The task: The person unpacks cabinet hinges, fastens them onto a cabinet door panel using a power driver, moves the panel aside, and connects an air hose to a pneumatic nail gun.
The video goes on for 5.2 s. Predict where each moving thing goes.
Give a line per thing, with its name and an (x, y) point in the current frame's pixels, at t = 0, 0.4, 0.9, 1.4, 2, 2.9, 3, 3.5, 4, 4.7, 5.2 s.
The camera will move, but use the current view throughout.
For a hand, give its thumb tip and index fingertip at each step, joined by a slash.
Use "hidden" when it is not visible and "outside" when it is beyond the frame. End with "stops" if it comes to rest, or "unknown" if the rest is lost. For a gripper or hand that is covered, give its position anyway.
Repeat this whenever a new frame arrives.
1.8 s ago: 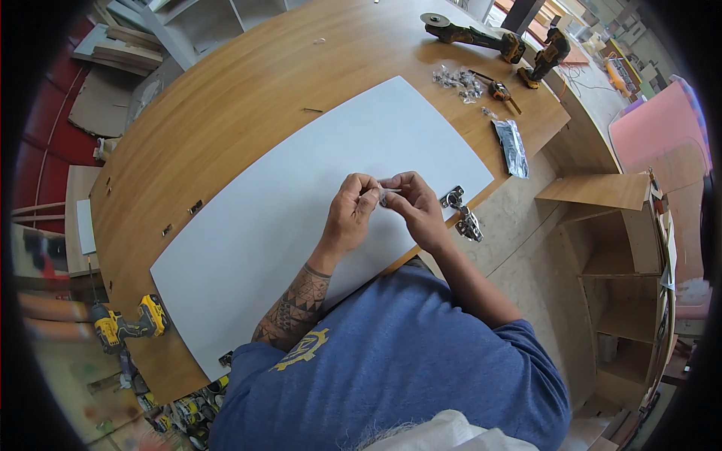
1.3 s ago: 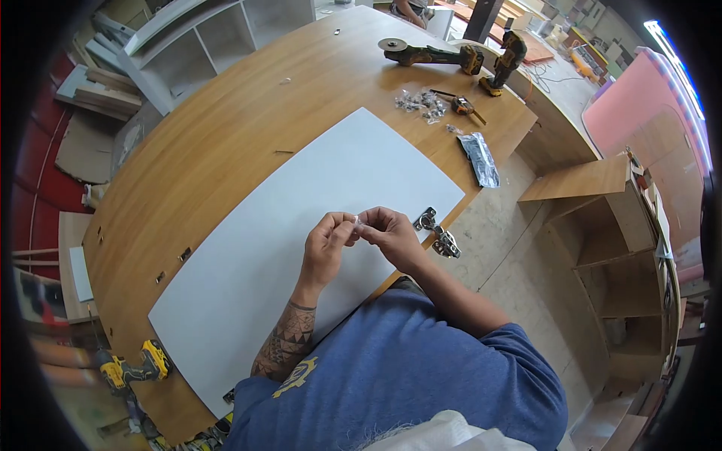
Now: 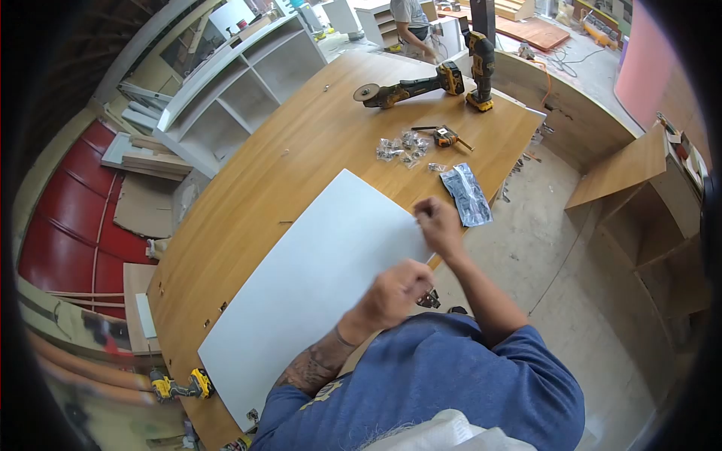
yellow and black impact driver with long bit: (178, 387) (178, 387) (178, 387) (178, 387) (178, 387) (178, 387) (178, 387) (178, 387) (178, 387) (169, 387) (260, 345)
small clear plastic screw bag: hidden (422, 252) (403, 276) (379, 303) (398, 273) (396, 279) (398, 278) (381, 333) hidden hidden hidden
small metal screw: hidden hidden hidden hidden hidden hidden hidden hidden hidden (446, 258) (369, 252)
left hand: (424, 279)/(423, 277) (439, 246)/(437, 243) (413, 270)/(410, 269) (386, 291)/(382, 291) (393, 275)/(389, 277) (390, 278)/(387, 279) (391, 279)/(388, 279) (386, 322)/(385, 313) (204, 398)/(196, 399) (163, 378)/(164, 374) (274, 348)/(272, 329)
right hand: (416, 213)/(418, 210) (444, 187)/(438, 183) (421, 178)/(421, 176) (419, 179)/(415, 172) (424, 176)/(416, 173) (419, 175)/(417, 172) (423, 170)/(420, 168) (435, 152)/(429, 149) (443, 199)/(440, 195) (449, 263)/(447, 256) (382, 251)/(370, 253)

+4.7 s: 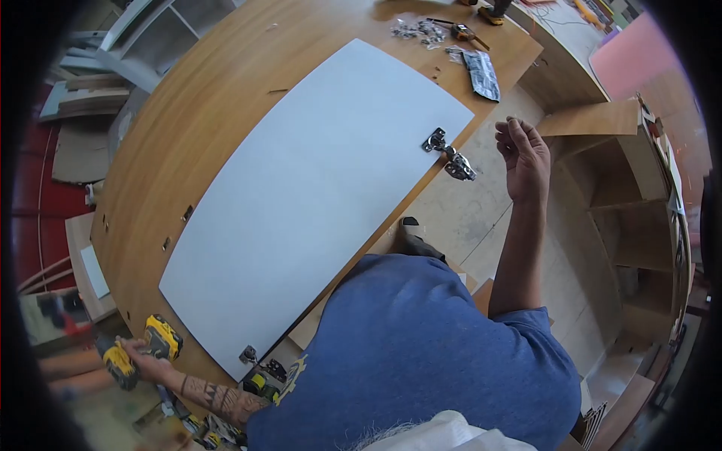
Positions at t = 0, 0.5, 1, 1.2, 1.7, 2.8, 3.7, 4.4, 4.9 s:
yellow and black impact driver with long bit: (135, 353) (307, 217) (402, 159) (404, 164) (391, 177) hidden hidden hidden hidden
small metal screw: (509, 120) (449, 92) (489, 72) (481, 79) (446, 100) hidden hidden hidden hidden
left hand: (124, 341)/(124, 335) (322, 222)/(309, 196) (407, 176)/(402, 171) (407, 181)/(405, 175) (405, 201)/(389, 179) unknown
right hand: (515, 123)/(507, 119) (462, 94)/(449, 93) (495, 74)/(487, 74) (487, 79)/(478, 78) (480, 99)/(467, 105) (455, 158)/(456, 170) stops

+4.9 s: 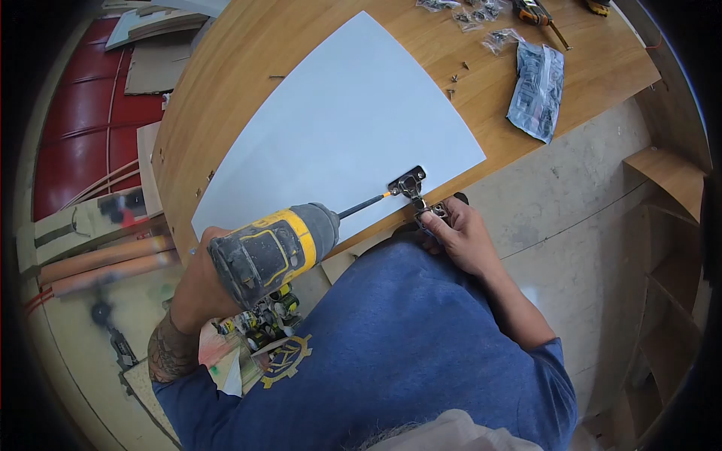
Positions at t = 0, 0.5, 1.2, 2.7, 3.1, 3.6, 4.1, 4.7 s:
yellow and black impact driver with long bit: hidden hidden hidden (248, 244) (266, 248) (273, 248) (276, 239) (298, 199)
small metal screw: hidden hidden hidden hidden hidden (430, 160) (430, 170) (416, 184)
right hand: (424, 215)/(432, 223) (425, 215)/(430, 222) (424, 215)/(428, 222) (473, 77)/(478, 68) (467, 62)/(473, 63) (440, 159)/(439, 154) (437, 170)/(435, 165) (440, 181)/(421, 176)

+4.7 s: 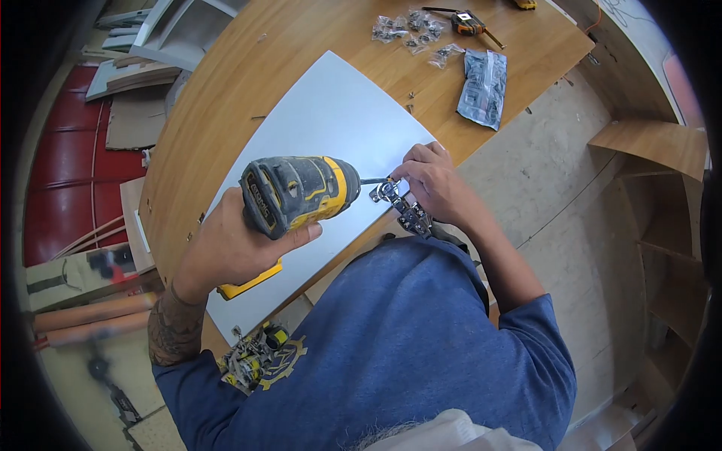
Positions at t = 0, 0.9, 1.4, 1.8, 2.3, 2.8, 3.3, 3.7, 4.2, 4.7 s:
yellow and black impact driver with long bit: (293, 201) (297, 194) (314, 191) (321, 190) (330, 187) (319, 206) (239, 263) (201, 334) (211, 377) (214, 383)
small metal screw: hidden hidden hidden hidden hidden hidden hidden (342, 137) (226, 298) (224, 299)
left hand: (311, 233)/(282, 210) (317, 227)/(283, 181) (325, 224)/(296, 186) (330, 220)/(320, 191) (349, 230)/(321, 186) (343, 247)/(311, 221) (267, 267)/(266, 251) (217, 335)/(217, 315) (216, 376)/(214, 362) (224, 384)/(218, 376)
right hand: (413, 182)/(396, 179) (411, 180)/(402, 180) (410, 179)/(400, 173) (415, 181)/(404, 168) (419, 177)/(401, 166) (419, 95)/(403, 88) (412, 76)/(409, 73) (311, 174)/(307, 164) (214, 323)/(211, 318) (201, 323)/(201, 324)

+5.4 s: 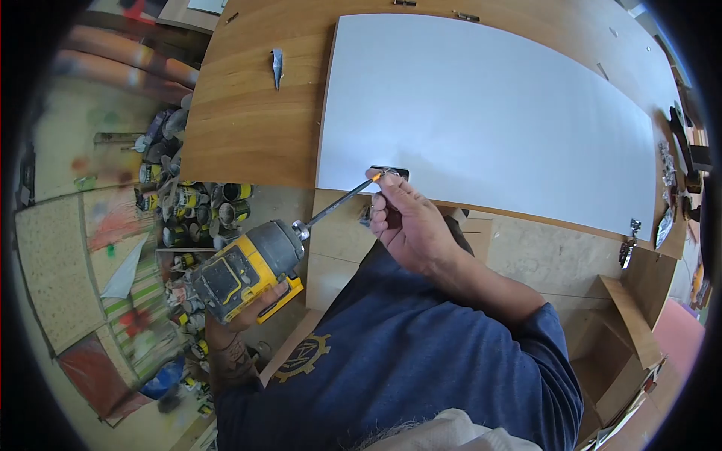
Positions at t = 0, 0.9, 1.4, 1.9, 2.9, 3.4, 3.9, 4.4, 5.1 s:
yellow and black impact driver with long bit: (248, 273) (249, 219) (266, 191) (275, 180) (266, 178) (251, 203) (254, 190) (294, 183) (303, 176)
small metal screw: hidden hidden hidden hidden (440, 173) (425, 174) (414, 174) (413, 180) (419, 182)
left hand: (279, 287)/(264, 255) (276, 266)/(260, 221) (286, 239)/(276, 196) (292, 229)/(286, 183) (292, 225)/(282, 197) (280, 252)/(271, 218) (285, 241)/(275, 207) (310, 240)/(298, 172) (323, 234)/(305, 169)
right hand: (388, 177)/(375, 179) (363, 199)/(353, 181) (360, 216)/(341, 218) (483, 179)/(472, 166) (445, 174)/(447, 171) (431, 177)/(430, 173) (419, 179)/(420, 174) (423, 183)/(410, 177) (426, 183)/(412, 179)

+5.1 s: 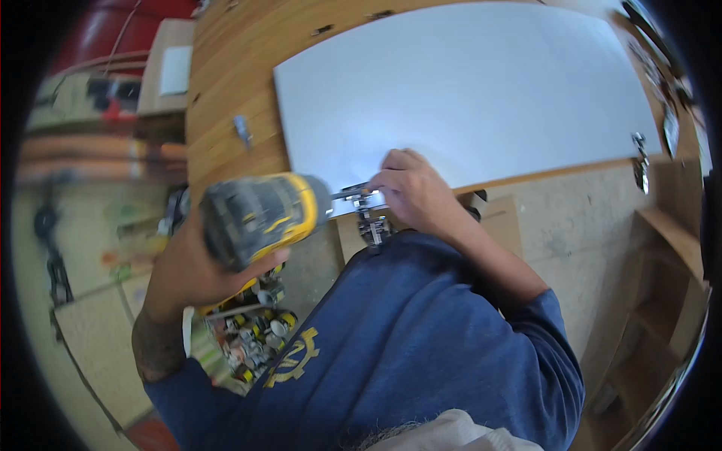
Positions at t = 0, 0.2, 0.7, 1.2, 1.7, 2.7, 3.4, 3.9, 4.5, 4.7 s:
white cabinet door panel: (476, 99) (476, 99) (476, 99) (476, 99) (476, 99) (476, 99) (476, 99) (564, 94) (646, 180) (660, 195)
yellow and black impact driver with long bit: (262, 220) (243, 226) (233, 217) (276, 215) (195, 197) (211, 151) (211, 152) hidden hidden hidden
metal cabinet hinge: (641, 160) (641, 160) (641, 160) (641, 160) (641, 160) (641, 160) (641, 160) (647, 199) (643, 313) (633, 326)
metal cabinet hinge: (365, 211) (365, 211) (365, 211) (365, 211) (365, 211) (365, 211) (365, 211) (492, 214) (650, 224) (682, 207)
small metal screw: (369, 189) (372, 190) (381, 190) (391, 191) hidden hidden hidden hidden hidden hidden
left hand: (280, 262)/(259, 214) (265, 257)/(255, 233) (261, 263)/(254, 241) (308, 258)/(292, 219) (226, 222)/(218, 201) (213, 154)/(208, 150) (303, 148)/(279, 148) (380, 83)/(348, 71) unknown
right hand: (389, 187)/(374, 188) (386, 193)/(377, 186) (382, 189)/(376, 176) (398, 180)/(385, 173) (395, 184)/(387, 177) (641, 128)/(648, 121) (646, 110)/(650, 118) (690, 167)/(686, 172) (662, 299)/(657, 292) (644, 312)/(638, 307)

